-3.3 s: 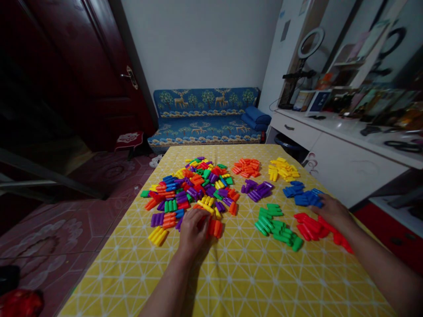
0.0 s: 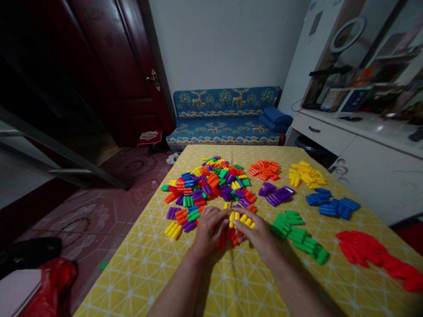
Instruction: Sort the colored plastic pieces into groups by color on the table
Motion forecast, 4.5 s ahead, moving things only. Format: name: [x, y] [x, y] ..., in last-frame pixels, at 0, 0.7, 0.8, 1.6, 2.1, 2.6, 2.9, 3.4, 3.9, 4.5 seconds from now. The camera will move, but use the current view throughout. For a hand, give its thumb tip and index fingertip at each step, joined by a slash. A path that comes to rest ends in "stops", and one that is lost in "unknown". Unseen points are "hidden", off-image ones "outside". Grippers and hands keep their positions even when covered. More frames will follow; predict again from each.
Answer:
bunch of yellow pieces: [241, 219] [305, 169] hidden hidden hidden hidden hidden hidden hidden hidden
purple plastic piece: [238, 208] [238, 208] [238, 208] [238, 210] [265, 189] [259, 190] stops
single green peg: hidden hidden hidden hidden hidden hidden hidden [252, 206] [266, 197] hidden
purple plastic piece: hidden hidden hidden hidden hidden hidden [226, 212] [225, 217] [225, 215] [240, 205]
left hand: [227, 221]/[232, 210] [224, 215]/[227, 214] [223, 215]/[227, 214] [228, 228]/[230, 215] [226, 227]/[228, 216] [228, 221]/[228, 214] [221, 214]/[225, 212] [219, 213]/[223, 214] [219, 213]/[224, 212] [220, 215]/[224, 210]
right hand: [233, 221]/[233, 210] [309, 158]/[299, 160] [288, 171]/[286, 168] [236, 222]/[228, 215] [266, 187]/[259, 185] [259, 193]/[254, 189] [228, 221]/[224, 208] [253, 197]/[251, 198] [267, 190]/[266, 191] [241, 206]/[237, 200]

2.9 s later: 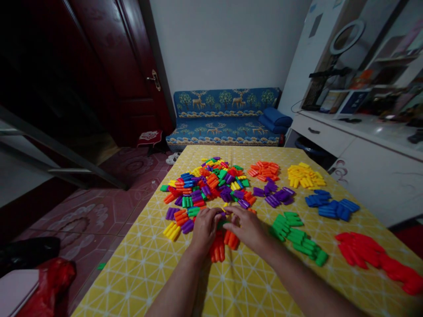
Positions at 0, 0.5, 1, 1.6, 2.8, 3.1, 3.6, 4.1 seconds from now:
single green peg: hidden [251, 207] [265, 198] hidden hidden hidden hidden hidden
purple plastic piece: [225, 213] [224, 218] [224, 216] [239, 207] hidden hidden hidden hidden
bunch of green pieces: hidden hidden hidden hidden [230, 220] [235, 222] [300, 218] [289, 218]
left hand: [220, 215]/[224, 213] [218, 214]/[222, 215] [218, 214]/[223, 213] [219, 216]/[223, 211] [223, 219]/[226, 213] [226, 221]/[228, 214] [206, 213]/[205, 203] [208, 213]/[208, 208]
right hand: [227, 223]/[223, 209] [252, 198]/[251, 200] [266, 191]/[265, 193] [240, 207]/[236, 201] [236, 212]/[234, 215] [230, 223]/[234, 218] [290, 215]/[299, 207] [282, 217]/[284, 209]

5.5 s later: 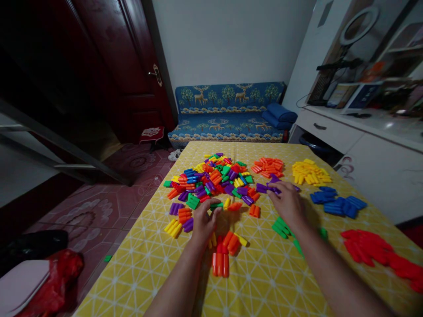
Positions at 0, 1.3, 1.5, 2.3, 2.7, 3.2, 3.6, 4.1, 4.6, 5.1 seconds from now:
orange plastic piece: [235, 207] [331, 222] [317, 213] [271, 171] hidden hidden hidden hidden hidden hidden
single yellow peg: [243, 240] [243, 240] [243, 240] [243, 240] [243, 240] [243, 240] [243, 240] [243, 240] [240, 239] [242, 219]
right hand: [267, 192]/[265, 188] [336, 218]/[334, 216] [321, 211]/[318, 206] [271, 175]/[272, 175] [262, 189]/[259, 182] [254, 213]/[246, 200] [248, 223]/[243, 213] [246, 224]/[244, 214] [245, 238]/[239, 227] [247, 222]/[240, 216]

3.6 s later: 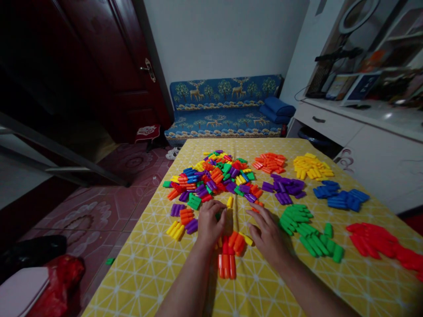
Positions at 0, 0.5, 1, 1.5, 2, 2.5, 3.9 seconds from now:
single yellow peg: [247, 240] [247, 240] [245, 238] [246, 218] [228, 204] [305, 165] hidden
single yellow peg: [230, 203] [230, 203] [230, 203] [230, 203] [227, 203] [303, 164] hidden
purple plastic piece: hidden hidden hidden hidden [250, 198] [250, 198] [245, 208]
right hand: [253, 222]/[247, 212] [251, 222]/[248, 213] [251, 237]/[243, 226] [251, 221]/[244, 215] [230, 207]/[221, 204] [300, 160]/[300, 165] [244, 207]/[240, 198]

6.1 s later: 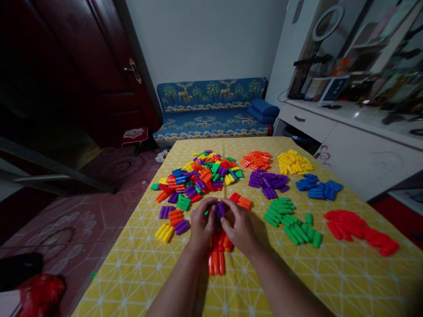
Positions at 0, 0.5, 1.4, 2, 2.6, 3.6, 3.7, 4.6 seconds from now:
purple plastic piece: [221, 210] [244, 190] hidden hidden hidden hidden hidden hidden
orange plastic piece: [245, 203] [245, 203] [245, 203] [245, 203] [245, 203] [234, 225] [234, 225] hidden
orange plastic piece: hidden [244, 204] [223, 212] [227, 203] [241, 173] hidden hidden hidden
red plastic piece: [235, 198] [235, 198] [219, 208] stops
left hand: [214, 207]/[217, 202] [214, 205]/[215, 197] [213, 218]/[222, 200] [217, 215]/[224, 209] [215, 212]/[220, 209] stops
right hand: [224, 217]/[220, 200] [246, 191]/[246, 184] [223, 217]/[219, 208] [231, 200]/[227, 197] [240, 169]/[240, 170] [239, 230]/[228, 223] [237, 229]/[228, 222] [253, 176]/[253, 175]

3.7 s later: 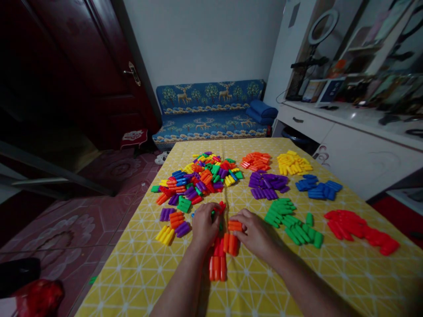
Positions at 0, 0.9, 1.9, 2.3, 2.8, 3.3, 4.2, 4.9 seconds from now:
red plastic piece: [221, 208] [222, 207] [222, 209] [243, 209] [359, 246] [359, 250] stops
cluster of orange and red pieces: [221, 255] [221, 255] [221, 255] [221, 255] [221, 255] [221, 255] [221, 255] [212, 253]
left hand: [217, 213]/[221, 211] [217, 213]/[221, 211] [216, 214]/[219, 208] [220, 214]/[223, 210] [220, 213]/[223, 212] [219, 213]/[223, 212] [219, 214]/[224, 213] [207, 203]/[212, 202]
right hand: [238, 231]/[229, 224] [253, 177]/[253, 177] [224, 214]/[215, 203] [242, 209]/[239, 205] [359, 243]/[358, 241] [285, 221]/[292, 206] [259, 200]/[264, 203] [203, 279]/[208, 228]

